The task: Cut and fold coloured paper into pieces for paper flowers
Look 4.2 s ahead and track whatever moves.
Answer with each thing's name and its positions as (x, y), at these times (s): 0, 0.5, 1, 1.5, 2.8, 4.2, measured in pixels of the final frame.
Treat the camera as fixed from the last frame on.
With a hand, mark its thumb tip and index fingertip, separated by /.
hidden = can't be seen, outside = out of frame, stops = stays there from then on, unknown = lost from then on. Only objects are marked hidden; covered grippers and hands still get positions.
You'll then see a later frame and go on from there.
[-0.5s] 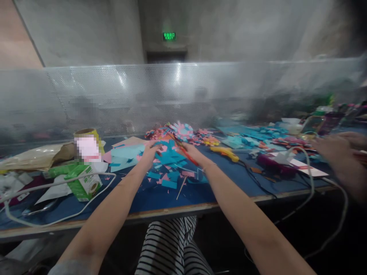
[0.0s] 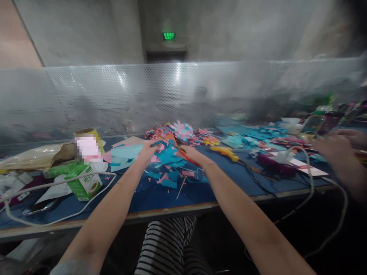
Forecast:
blue fringed paper ring: (160, 144) (159, 144) (159, 144) (159, 144) (161, 145) (165, 149)
right hand: (174, 155)/(181, 155) (173, 156)/(179, 158) (174, 157)/(181, 159) (174, 155)/(182, 159) (173, 157)/(184, 159) (172, 149)/(175, 148)

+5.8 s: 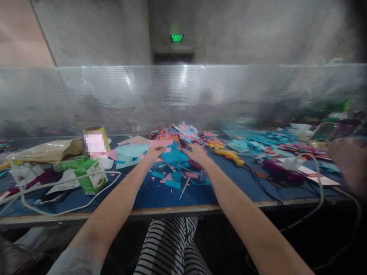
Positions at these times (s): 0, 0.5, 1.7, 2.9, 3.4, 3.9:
blue fringed paper ring: (177, 151) (186, 141) hidden hidden hidden hidden
light blue paper sheet: (131, 154) (131, 154) (135, 137) (166, 150) (166, 144) (163, 152)
pink paper sheet: (162, 144) (162, 144) (162, 144) (162, 144) (137, 150) (138, 149)
left hand: (168, 148)/(166, 149) (154, 151)/(152, 148) (150, 143)/(154, 141) (178, 166)/(182, 162) (142, 153)/(133, 150) (128, 150)/(126, 146)
right hand: (184, 150)/(186, 150) (189, 141)/(188, 143) (181, 151)/(181, 155) (182, 148)/(180, 151) (179, 149)/(178, 139) (175, 154)/(174, 153)

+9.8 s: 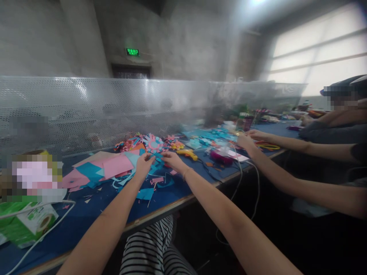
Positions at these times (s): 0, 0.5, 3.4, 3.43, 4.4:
right hand: (160, 159)/(160, 156) (159, 158)/(161, 158) (161, 166)/(160, 166) stops

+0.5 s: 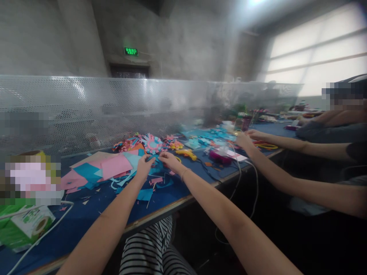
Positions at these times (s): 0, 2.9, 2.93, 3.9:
right hand: (158, 158)/(160, 158) (160, 166)/(160, 166) stops

